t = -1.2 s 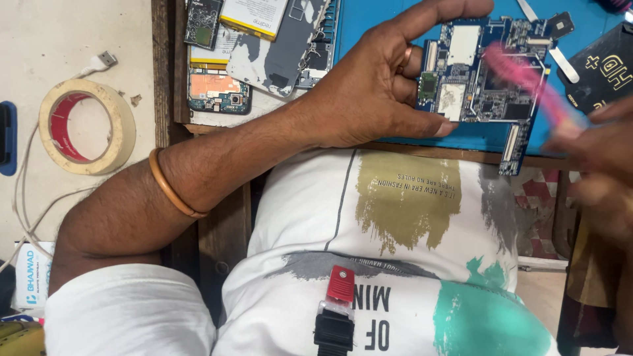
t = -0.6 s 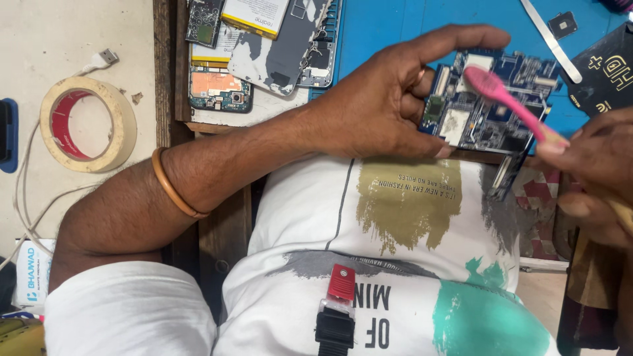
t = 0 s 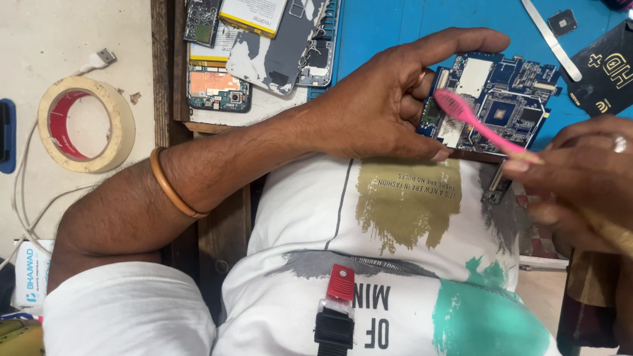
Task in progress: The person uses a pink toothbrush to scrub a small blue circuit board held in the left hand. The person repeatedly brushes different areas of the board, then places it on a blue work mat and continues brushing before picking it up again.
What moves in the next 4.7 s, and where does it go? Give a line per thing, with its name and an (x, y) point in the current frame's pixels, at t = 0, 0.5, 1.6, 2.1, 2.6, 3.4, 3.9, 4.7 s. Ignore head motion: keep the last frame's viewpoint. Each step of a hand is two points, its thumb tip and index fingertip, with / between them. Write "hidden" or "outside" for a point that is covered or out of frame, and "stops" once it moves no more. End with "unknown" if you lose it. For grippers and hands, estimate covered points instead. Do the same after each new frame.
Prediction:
pink toothbrush: (520, 153) (600, 86) (616, 77) (597, 79) (559, 134) (578, 118) (599, 119) (617, 75)
small blue circuit board: (489, 105) (486, 66) (487, 44) (493, 62) (481, 69) (489, 75) (487, 58) (474, 49)
left hand: (441, 160)/(501, 43) (451, 121)/outside (441, 109)/outside (437, 123)/(464, 5) (439, 122)/(469, 4) (445, 127)/(474, 8) (453, 114)/(466, 5) (453, 107)/outside
right hand: (543, 202)/(527, 162) (607, 140)/(595, 107) (572, 153)/(584, 109) (575, 158)/(585, 103) (579, 165)/(579, 121) (594, 158)/(589, 134) (591, 153)/(592, 128) (632, 128)/(616, 103)

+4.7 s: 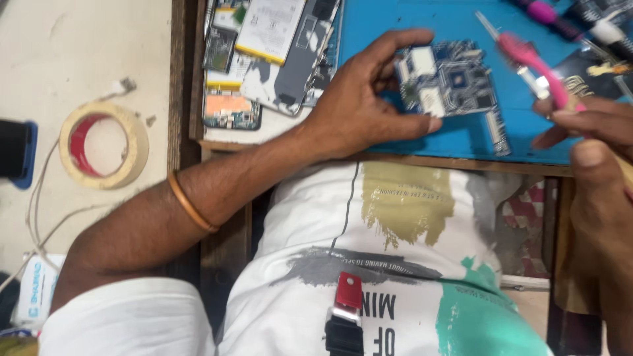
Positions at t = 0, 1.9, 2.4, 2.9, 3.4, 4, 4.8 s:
pink toothbrush: (566, 102) hidden (532, 96) (552, 105) (549, 123) (487, 127) (539, 103)
small blue circuit board: (447, 80) (474, 48) (466, 60) (460, 70) (464, 77) stops
left hand: (432, 129)/(432, 37) (447, 106)/outside (440, 111)/(441, 19) (433, 115)/(446, 21) (437, 122)/(449, 33) (438, 122)/(446, 42) (438, 120)/(448, 43)
right hand: (582, 146)/(568, 125) outside (499, 130)/(509, 92) (511, 138)/(531, 88) (516, 120)/(529, 96) (487, 133)/(478, 124) (516, 112)/(516, 90)

